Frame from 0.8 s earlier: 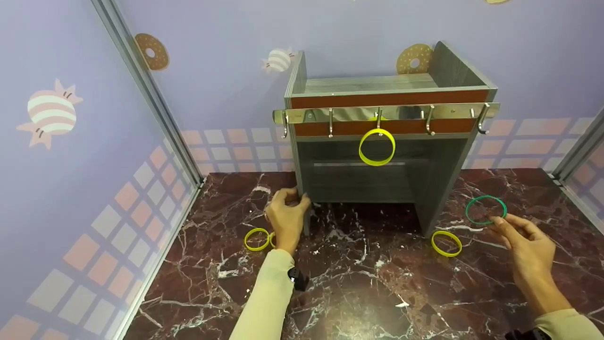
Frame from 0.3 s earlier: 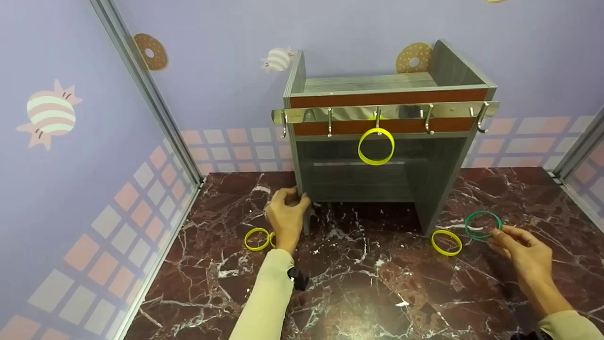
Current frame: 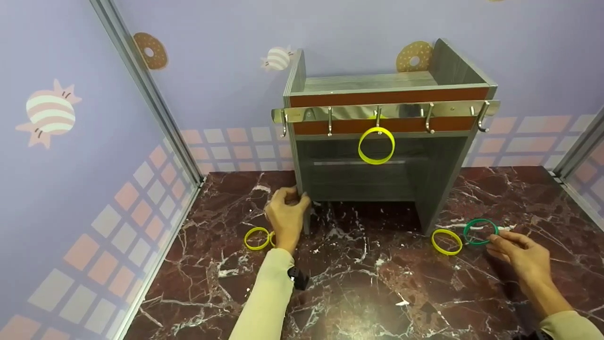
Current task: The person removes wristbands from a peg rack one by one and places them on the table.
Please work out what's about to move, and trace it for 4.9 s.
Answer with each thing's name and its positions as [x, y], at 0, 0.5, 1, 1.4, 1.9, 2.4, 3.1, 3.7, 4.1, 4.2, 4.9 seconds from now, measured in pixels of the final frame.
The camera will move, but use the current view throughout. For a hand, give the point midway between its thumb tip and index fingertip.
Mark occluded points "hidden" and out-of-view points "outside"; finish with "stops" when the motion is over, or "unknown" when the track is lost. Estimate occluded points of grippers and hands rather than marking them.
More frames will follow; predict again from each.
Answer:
right hand: [488, 230] [481, 239] [488, 238] [480, 225] [458, 209] [430, 197] [400, 183] [384, 168] [381, 158] [382, 156] [388, 147]

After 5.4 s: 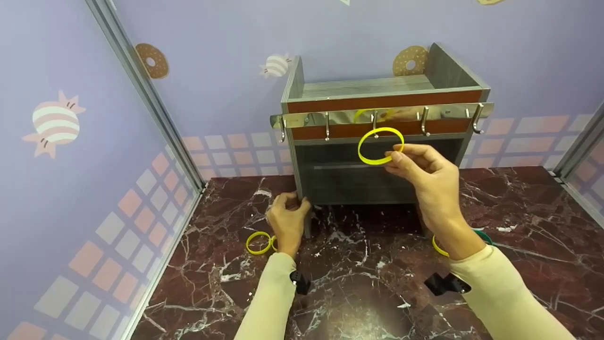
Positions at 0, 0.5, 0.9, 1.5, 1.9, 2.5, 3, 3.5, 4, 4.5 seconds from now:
yellow wristband: [380, 146] [395, 153] [407, 164] [423, 177] [440, 185] [463, 193] [484, 200] [500, 214] [511, 228] [510, 238]
right hand: [390, 150] [405, 159] [417, 168] [432, 181] [449, 188] [471, 198] [491, 205] [508, 215] [517, 228] [516, 236]

